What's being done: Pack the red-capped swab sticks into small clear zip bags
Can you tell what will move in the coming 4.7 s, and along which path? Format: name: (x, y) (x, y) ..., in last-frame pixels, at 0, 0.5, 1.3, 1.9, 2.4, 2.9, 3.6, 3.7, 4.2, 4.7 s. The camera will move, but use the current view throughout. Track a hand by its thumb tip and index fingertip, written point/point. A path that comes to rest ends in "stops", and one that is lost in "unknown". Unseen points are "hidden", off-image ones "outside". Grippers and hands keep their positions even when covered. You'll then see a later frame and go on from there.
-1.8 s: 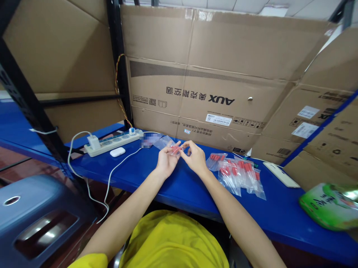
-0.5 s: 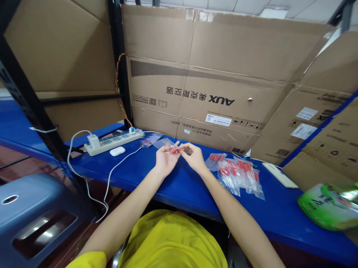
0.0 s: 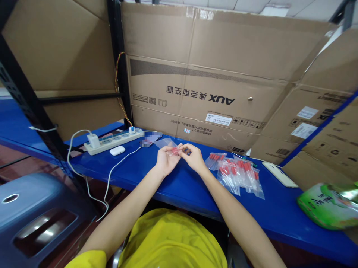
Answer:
clear zip bag of red-capped swabs: (167, 145) (167, 145) (169, 150) (156, 145) (159, 145) (165, 143) (168, 145) (167, 146) (165, 147) (156, 146)
red-capped swab stick: hidden hidden (191, 153) (185, 147) (169, 151) (169, 147) hidden hidden hidden hidden
red-capped swab stick: hidden hidden (192, 156) (192, 156) (192, 156) (192, 156) (192, 156) (191, 155) (191, 154) (181, 147)
left hand: (174, 149)/(173, 145) (172, 149)/(172, 141) (173, 148)/(173, 145) (157, 144)/(156, 142) (163, 144)/(160, 136) (171, 146)/(169, 136) (173, 147)/(174, 139) (172, 147)/(174, 141) (167, 144)/(168, 141) (154, 144)/(154, 141)
right hand: (179, 152)/(179, 151) (179, 152)/(180, 150) (201, 157)/(198, 153) (194, 148)/(192, 149) (176, 157)/(174, 153) (173, 155)/(173, 154) (174, 154)/(173, 152) (176, 154)/(174, 151) (199, 154)/(198, 153) (190, 151)/(188, 150)

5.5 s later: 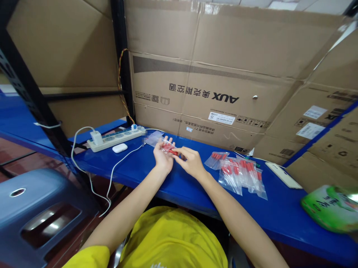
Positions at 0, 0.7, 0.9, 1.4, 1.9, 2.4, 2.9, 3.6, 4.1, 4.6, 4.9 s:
clear zip bag of red-capped swabs: (162, 143) (169, 141) (170, 141) (172, 143) (175, 143) (174, 142) (175, 143) (178, 145) (180, 145) (187, 144) (197, 155)
left hand: (164, 142)/(163, 137) (174, 143)/(176, 135) (174, 143)/(177, 136) (177, 144)/(181, 140) (177, 145)/(186, 140) (176, 144)/(185, 139) (177, 144)/(183, 140) (179, 144)/(181, 144) unknown
right hand: (174, 156)/(170, 153) (174, 155)/(173, 147) (174, 155)/(172, 151) (174, 154)/(176, 154) (174, 153)/(177, 153) (177, 153)/(176, 151) (176, 155)/(177, 153) (177, 152)/(179, 155) (183, 146)/(186, 151) (195, 138)/(198, 141) (194, 143)/(196, 145)

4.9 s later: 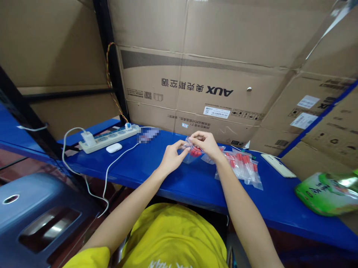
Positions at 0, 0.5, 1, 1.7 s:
clear zip bag of red-capped swabs: (192, 150) (180, 147) (181, 146) (183, 148)
left hand: (192, 150)/(190, 147) (180, 137)/(176, 140) (180, 137)/(178, 140) (182, 138)/(182, 136)

